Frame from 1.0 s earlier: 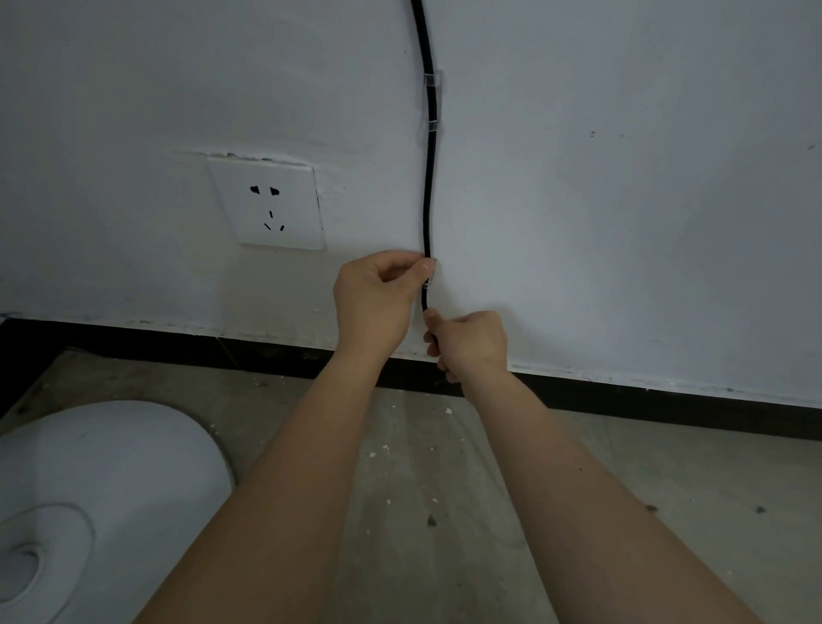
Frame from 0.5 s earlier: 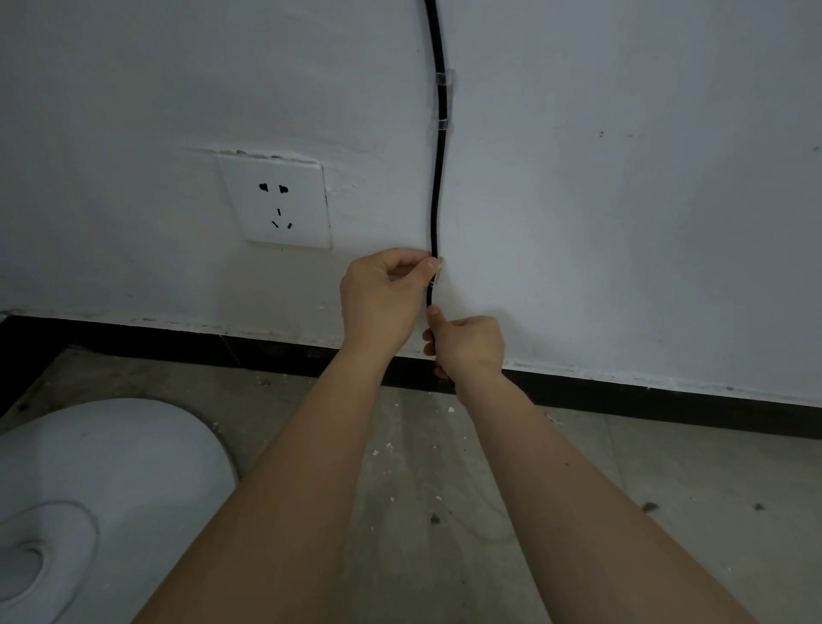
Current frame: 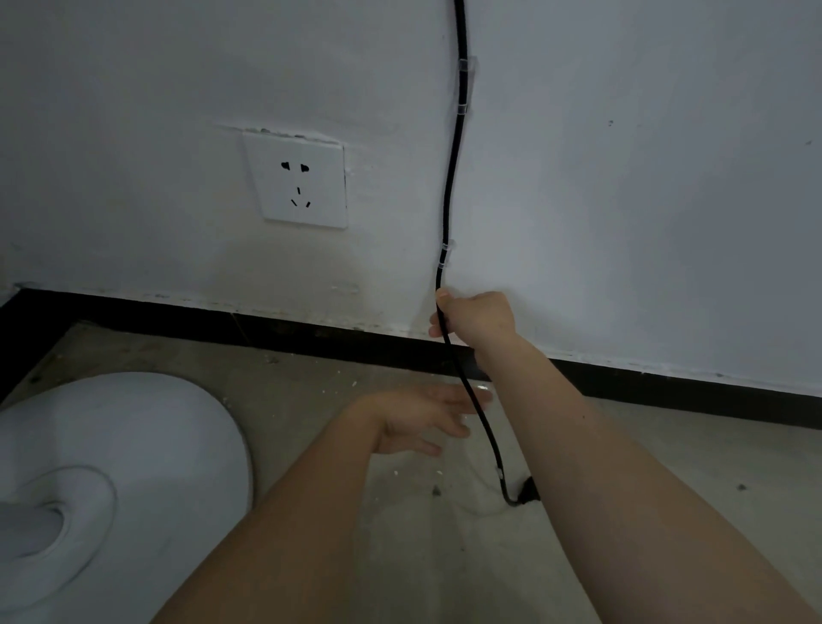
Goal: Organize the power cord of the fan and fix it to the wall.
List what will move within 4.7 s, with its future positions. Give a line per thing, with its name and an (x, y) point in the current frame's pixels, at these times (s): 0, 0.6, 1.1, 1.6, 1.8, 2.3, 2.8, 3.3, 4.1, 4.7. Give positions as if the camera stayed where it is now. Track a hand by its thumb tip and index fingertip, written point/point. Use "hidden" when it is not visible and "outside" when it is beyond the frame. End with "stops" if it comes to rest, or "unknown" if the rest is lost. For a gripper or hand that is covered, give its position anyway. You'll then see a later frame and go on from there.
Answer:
left hand: (467, 432)/(492, 402) (412, 416)/(416, 427) (341, 386)/(333, 401) (301, 335)/(303, 355) (294, 316)/(302, 317) (294, 308)/(299, 323) (284, 298)/(289, 294) (290, 288)/(296, 287) (299, 293)/(304, 289) (325, 296)/(307, 292)
right hand: (439, 289)/(434, 317) (435, 295)/(426, 316) (400, 309)/(395, 331) (338, 305)/(337, 320) (343, 303)/(342, 308) (346, 303)/(341, 314) (349, 284)/(345, 298) (352, 277)/(349, 292) (361, 283)/(359, 295) (360, 283)/(361, 295)

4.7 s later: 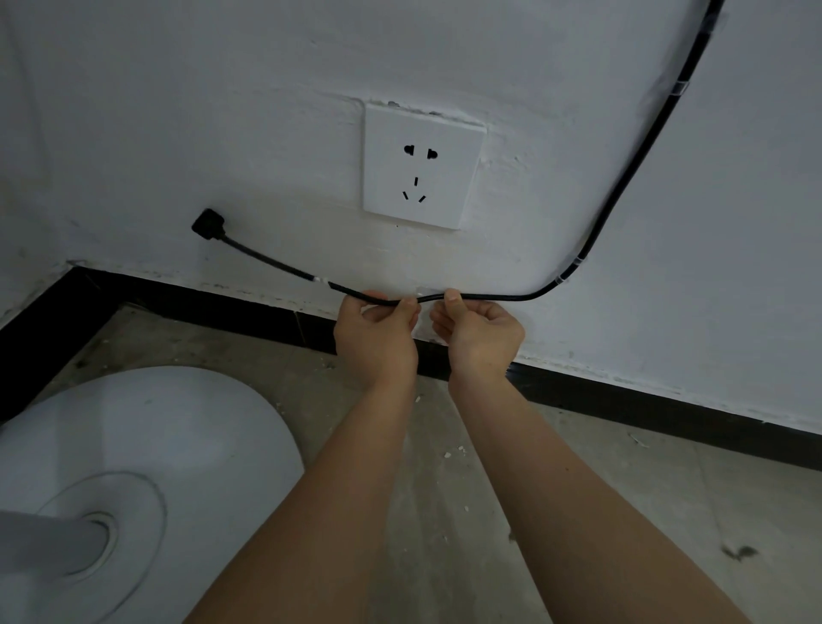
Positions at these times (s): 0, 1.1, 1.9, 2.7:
left hand: (411, 304)/(394, 300) (413, 293)/(395, 293) (411, 300)/(392, 302) (421, 289)/(402, 294)
right hand: (448, 292)/(446, 305) (450, 296)/(439, 309) (444, 299)/(432, 315) (447, 294)/(448, 319)

